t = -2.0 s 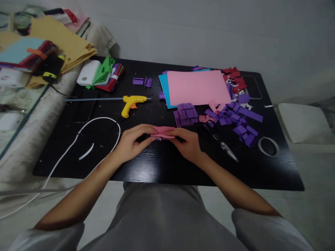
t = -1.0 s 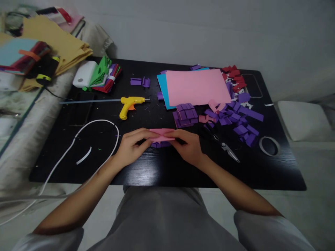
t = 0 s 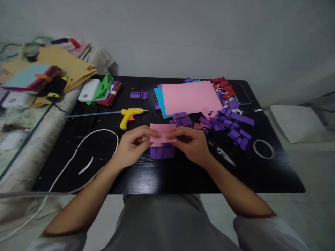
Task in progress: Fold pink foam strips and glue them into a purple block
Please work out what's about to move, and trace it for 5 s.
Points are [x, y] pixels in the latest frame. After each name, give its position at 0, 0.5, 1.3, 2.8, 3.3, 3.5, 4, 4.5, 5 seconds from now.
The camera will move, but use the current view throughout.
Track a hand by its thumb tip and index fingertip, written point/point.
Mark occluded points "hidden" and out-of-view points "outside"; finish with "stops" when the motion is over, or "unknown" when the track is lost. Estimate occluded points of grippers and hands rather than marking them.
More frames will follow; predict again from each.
small pink foam piece: [163, 133] [162, 132] [165, 131] [167, 130] [165, 130] [167, 110] [166, 95] stops
left hand: [152, 139]/[159, 137] [158, 138]/[159, 137] [157, 140]/[150, 138] [163, 151]/[159, 141] [159, 127]/[152, 116] [162, 110]/[159, 103] [156, 92]/[152, 85] [156, 95]/[144, 88] [161, 90]/[157, 91]
right hand: [168, 139]/[167, 138] [169, 141]/[166, 137] [170, 135]/[170, 133] [174, 134]/[172, 133] [173, 127]/[173, 123] [173, 110]/[174, 101] [174, 86]/[174, 78] [172, 90]/[177, 84] [171, 90]/[182, 76]

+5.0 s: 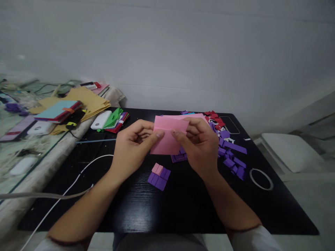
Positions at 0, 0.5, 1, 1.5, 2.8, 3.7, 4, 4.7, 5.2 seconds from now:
small pink foam piece: [167, 135] [164, 136] [164, 144] [165, 145] [163, 146] [163, 136] [163, 138] [162, 138] [164, 141]
left hand: [164, 131]/[161, 130] [161, 131]/[154, 126] [164, 137]/[164, 131] [164, 138]/[163, 133] [164, 134]/[162, 136] [153, 126]/[152, 131] [165, 135]/[162, 132] [162, 133]/[161, 131] [165, 135]/[163, 134]
right hand: [171, 132]/[178, 122] [167, 137]/[169, 130] [166, 143]/[168, 126] [167, 137]/[167, 134] [167, 134]/[167, 136] [168, 134]/[175, 121] [167, 135]/[176, 122] [168, 134]/[172, 133] [170, 133]/[174, 138]

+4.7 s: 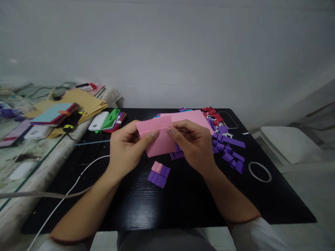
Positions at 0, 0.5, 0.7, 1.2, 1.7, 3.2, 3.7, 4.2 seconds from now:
small pink foam piece: [158, 136] [160, 139] [159, 138] [158, 140] [158, 144] [161, 139] [158, 139] [161, 134]
left hand: [157, 131]/[156, 129] [160, 133]/[159, 132] [159, 132]/[158, 129] [159, 134]/[158, 132] [162, 138]/[161, 138] [154, 134]/[149, 137] [152, 133]/[146, 137] [153, 129]/[148, 121]
right hand: [163, 131]/[167, 130] [165, 130]/[169, 135] [173, 122]/[172, 138] [160, 137]/[166, 136] [160, 141]/[163, 138] [165, 135]/[173, 135] [170, 132]/[174, 134] [169, 133]/[167, 123]

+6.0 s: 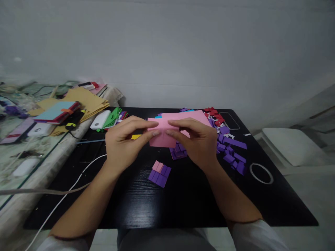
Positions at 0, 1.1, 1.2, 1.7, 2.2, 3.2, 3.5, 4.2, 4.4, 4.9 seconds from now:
small pink foam piece: [162, 132] [165, 140] [165, 140] [164, 142] [166, 141] [161, 144] [160, 145] [156, 145] stops
left hand: [159, 131]/[159, 124] [161, 132]/[158, 129] [161, 132]/[158, 130] [160, 131]/[158, 130] [155, 127]/[161, 129] [162, 133]/[160, 131] [162, 133]/[161, 133] [160, 133]/[160, 134] [157, 131]/[157, 134] [156, 129]/[156, 132]
right hand: [166, 131]/[167, 122] [167, 129]/[166, 131] [167, 129]/[166, 131] [166, 130]/[165, 130] [168, 128]/[168, 129] [165, 132]/[164, 132] [163, 133]/[161, 132] [163, 135]/[163, 134] [167, 134]/[167, 136] [164, 133]/[165, 133]

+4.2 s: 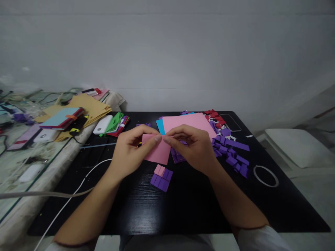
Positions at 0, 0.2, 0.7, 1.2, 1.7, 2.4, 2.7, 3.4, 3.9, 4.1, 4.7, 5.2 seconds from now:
small pink foam piece: [157, 149] [155, 150] [155, 148] [142, 141] [159, 152] [159, 150] [162, 151] [168, 150] [167, 132] [163, 124] [166, 131] [165, 131]
left hand: [161, 137]/[160, 138] [158, 135]/[158, 138] [157, 133]/[157, 136] [148, 129]/[148, 131] [163, 140]/[164, 141] [161, 137]/[162, 139] [161, 137]/[162, 140] [152, 137]/[151, 140] [151, 125]/[159, 122] [153, 126]/[160, 127] [163, 139]/[160, 132] [159, 132]/[149, 122]
right hand: [163, 139]/[164, 138] [167, 138]/[167, 139] [165, 137]/[165, 136] [175, 135]/[178, 139] [164, 140]/[166, 142] [164, 140]/[165, 139] [164, 140]/[166, 141] [169, 137]/[170, 139] [172, 130]/[172, 129] [169, 133]/[169, 129] [175, 131]/[177, 125] [168, 129]/[171, 123]

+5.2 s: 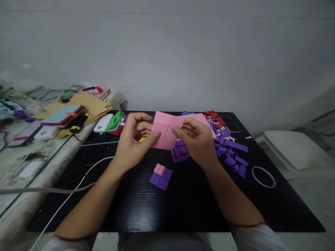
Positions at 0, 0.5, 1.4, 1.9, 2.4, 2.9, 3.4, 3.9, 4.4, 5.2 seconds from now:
small pink foam piece: [166, 130] [165, 132] [163, 136] [163, 131] [164, 138] [159, 148] [163, 139] [164, 147] [162, 148] [162, 145]
left hand: [161, 131]/[150, 121] [161, 131]/[151, 125] [155, 133]/[159, 130] [160, 136]/[158, 122] [158, 136]/[161, 131] [153, 134]/[162, 127] [162, 136]/[163, 133] [166, 141]/[166, 138] [166, 142]/[167, 139] [158, 135]/[161, 136]
right hand: [170, 128]/[172, 122] [169, 129]/[182, 124] [168, 134]/[168, 128] [169, 135]/[171, 122] [170, 134]/[167, 137] [163, 145]/[160, 139] [166, 136]/[164, 132] [169, 138]/[162, 134] [164, 141]/[163, 137] [163, 141]/[164, 134]

